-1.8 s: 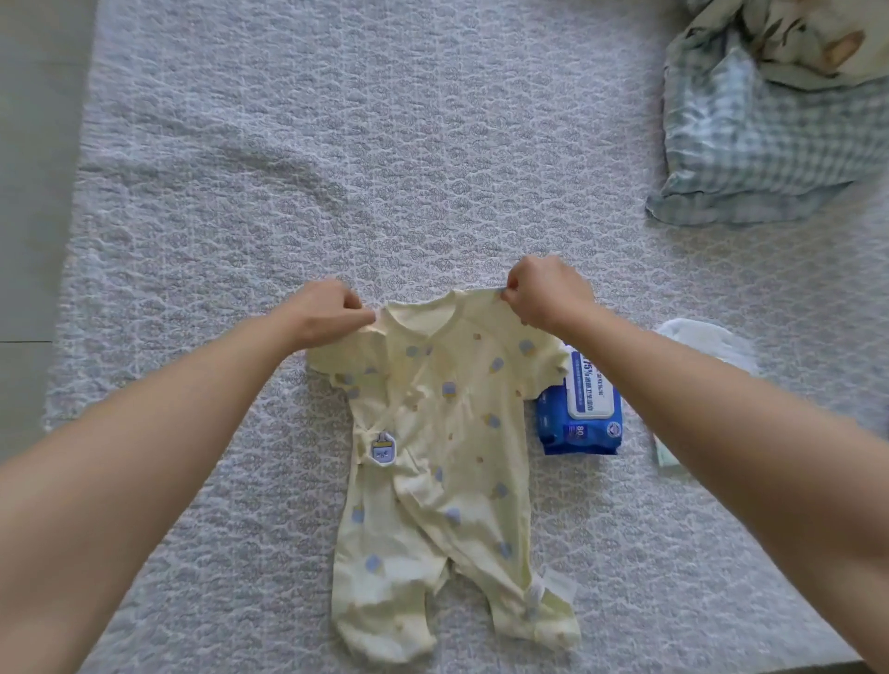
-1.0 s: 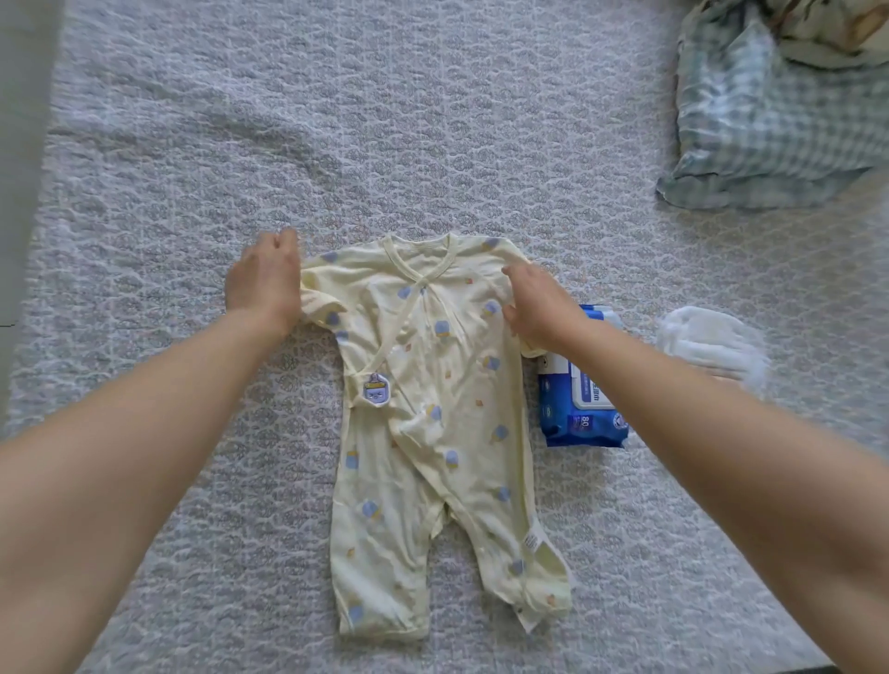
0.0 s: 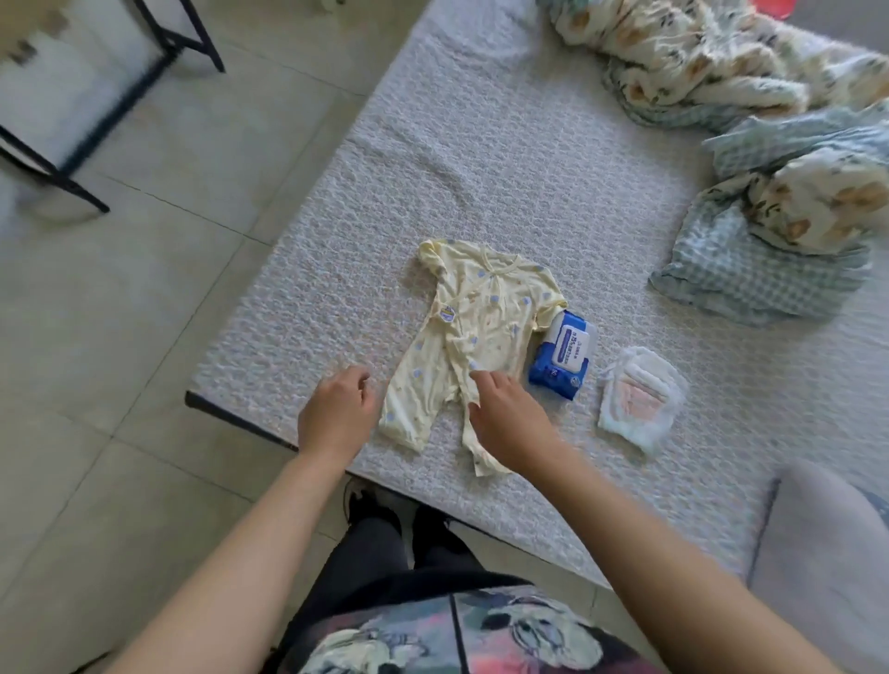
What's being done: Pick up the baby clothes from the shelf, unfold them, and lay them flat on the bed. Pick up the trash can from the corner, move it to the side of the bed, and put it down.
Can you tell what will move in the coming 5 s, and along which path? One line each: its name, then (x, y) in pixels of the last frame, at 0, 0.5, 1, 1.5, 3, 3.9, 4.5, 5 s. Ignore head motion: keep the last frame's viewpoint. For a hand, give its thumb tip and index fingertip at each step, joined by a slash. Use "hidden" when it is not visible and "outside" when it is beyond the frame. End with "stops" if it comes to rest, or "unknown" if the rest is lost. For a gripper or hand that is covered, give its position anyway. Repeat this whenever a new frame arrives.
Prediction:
left hand: (366, 381)/(366, 375) (158, 528)/(167, 509) outside outside outside outside outside outside
right hand: (475, 399)/(474, 374) (302, 465)/(301, 446) (80, 429)/(97, 406) (2, 249)/(14, 234) outside outside outside outside

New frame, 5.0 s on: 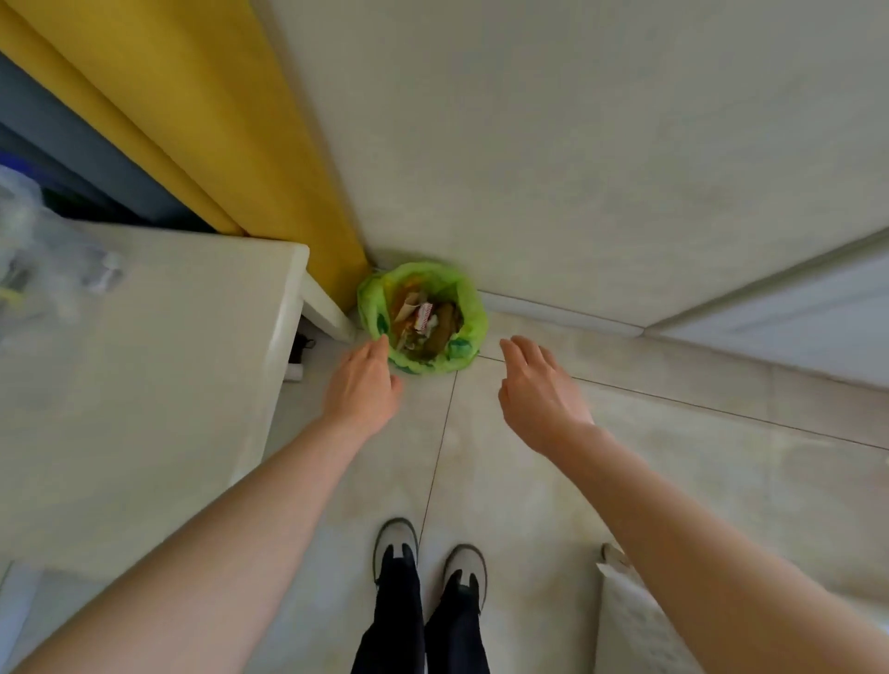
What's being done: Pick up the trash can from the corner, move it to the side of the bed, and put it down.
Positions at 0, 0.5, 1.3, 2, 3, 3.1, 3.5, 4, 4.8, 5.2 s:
trash can with green bag: (422, 317) (423, 318) (432, 353) (482, 381) outside outside outside hidden hidden hidden
left hand: (395, 371)/(381, 330) (389, 328)/(372, 305) (384, 358)/(373, 339) (365, 420)/(315, 367) unknown
right hand: (512, 381)/(507, 342) (468, 333)/(485, 320) (491, 346)/(494, 343) (696, 381)/(698, 355) unknown

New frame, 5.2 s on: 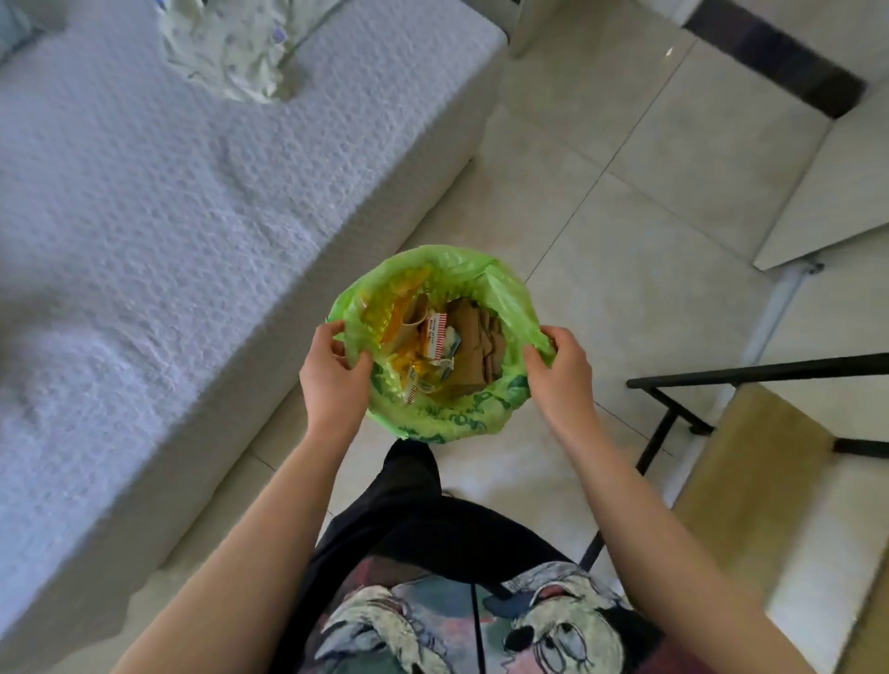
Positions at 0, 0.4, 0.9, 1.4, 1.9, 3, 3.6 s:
trash can with green bag: (438, 342) (538, 250) (654, 156) (641, 71) (605, 61) (501, 172) (498, 173)
left hand: (364, 349)/(348, 322) (476, 230)/(468, 206) (599, 141)/(581, 126) (588, 82)/(572, 80) (569, 88)/(554, 97) (492, 201)/(487, 200) (493, 201)/(484, 208)
right hand: (530, 343)/(536, 326) (624, 274)/(631, 266) (733, 171)/(734, 166) (710, 55)/(705, 52) (656, 30)/(647, 28) (523, 146)/(514, 144) (515, 145)/(507, 138)

